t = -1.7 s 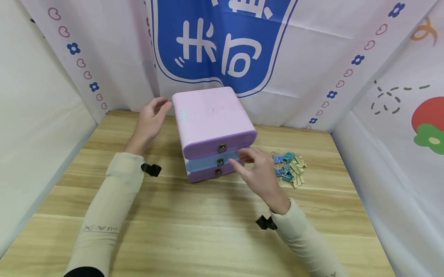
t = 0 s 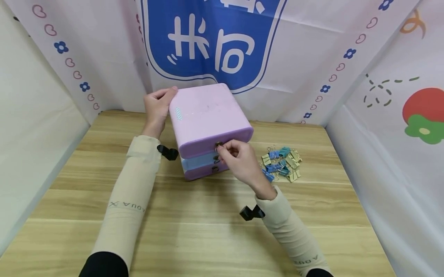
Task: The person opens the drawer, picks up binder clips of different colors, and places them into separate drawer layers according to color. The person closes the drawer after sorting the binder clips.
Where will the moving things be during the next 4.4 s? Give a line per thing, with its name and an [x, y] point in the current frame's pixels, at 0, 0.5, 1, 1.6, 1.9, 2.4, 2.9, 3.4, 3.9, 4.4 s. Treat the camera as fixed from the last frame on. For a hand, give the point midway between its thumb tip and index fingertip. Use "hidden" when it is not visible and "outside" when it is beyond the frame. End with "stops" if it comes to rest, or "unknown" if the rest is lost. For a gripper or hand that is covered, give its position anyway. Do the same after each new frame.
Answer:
purple top drawer: [216, 142] [220, 149] [223, 157] [224, 161] stops
yellow binder clip: [266, 159] [266, 159] [266, 159] [266, 159] [266, 159] [266, 159] [266, 159] [266, 159] [266, 162] [267, 148]
right hand: [213, 152] [219, 164] [223, 173] [224, 181] [225, 184] [250, 175] [267, 157] [267, 159] [262, 157] [264, 145]

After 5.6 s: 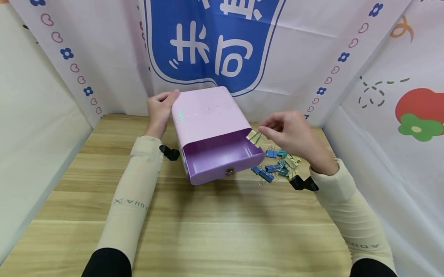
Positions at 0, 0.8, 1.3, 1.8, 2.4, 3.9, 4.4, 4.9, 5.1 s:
yellow binder clip: [254, 138] [233, 153] stops
yellow binder clip: [291, 162] [291, 162] [291, 162] [291, 162] [291, 162] [293, 158] [296, 159] [296, 155] [294, 152]
right hand: [254, 132] [232, 142] [252, 136] [272, 142] [283, 156] [296, 152] [299, 152] [298, 147] [296, 145]

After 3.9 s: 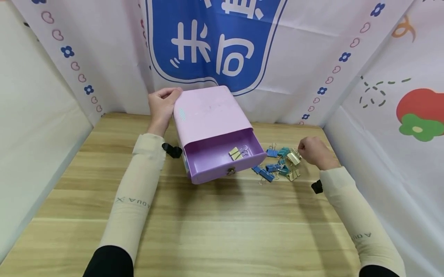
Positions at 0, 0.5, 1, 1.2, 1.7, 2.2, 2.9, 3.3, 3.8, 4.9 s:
yellow binder clip: [293, 158] [297, 158] [297, 154] [295, 152] [292, 151] [286, 149] [258, 143] [237, 144] [222, 148] [216, 158]
right hand: [297, 152] [300, 152] [299, 147] [297, 145] [292, 143] [286, 140] [257, 133] [233, 134] [215, 137] [211, 146]

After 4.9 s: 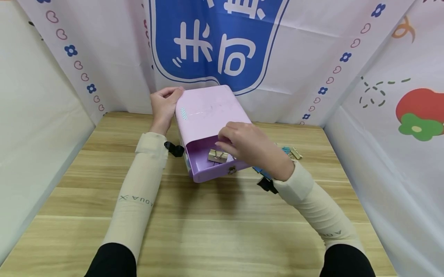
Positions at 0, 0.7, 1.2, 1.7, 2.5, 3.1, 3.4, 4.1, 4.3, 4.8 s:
yellow binder clip: [294, 174] [294, 174] [294, 174] [294, 174] [294, 174] [294, 174] [294, 174] [301, 166] [300, 163] [294, 159]
right hand: [213, 144] [257, 137] [278, 148] [290, 158] [290, 166] [285, 167] [285, 169] [290, 163] [289, 159] [285, 155]

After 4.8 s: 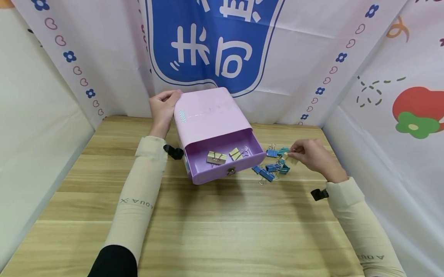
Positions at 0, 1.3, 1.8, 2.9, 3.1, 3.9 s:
yellow binder clip: [292, 159] [266, 140] [242, 144] [199, 163] [198, 166] [210, 163]
right hand: [283, 156] [263, 137] [237, 139] [194, 160] [192, 163] [211, 147]

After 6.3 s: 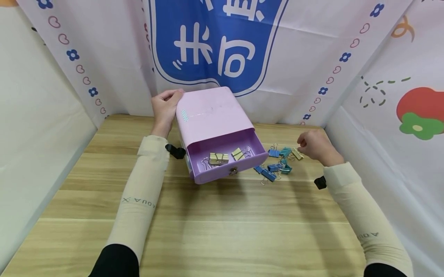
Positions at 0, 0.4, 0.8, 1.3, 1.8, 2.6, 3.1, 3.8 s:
yellow binder clip: [297, 155] [297, 155] [297, 155] [298, 153] [301, 146] [294, 147] [289, 144] [274, 136]
right hand: [292, 146] [293, 148] [291, 151] [292, 149] [299, 143] [292, 143] [288, 141] [272, 133]

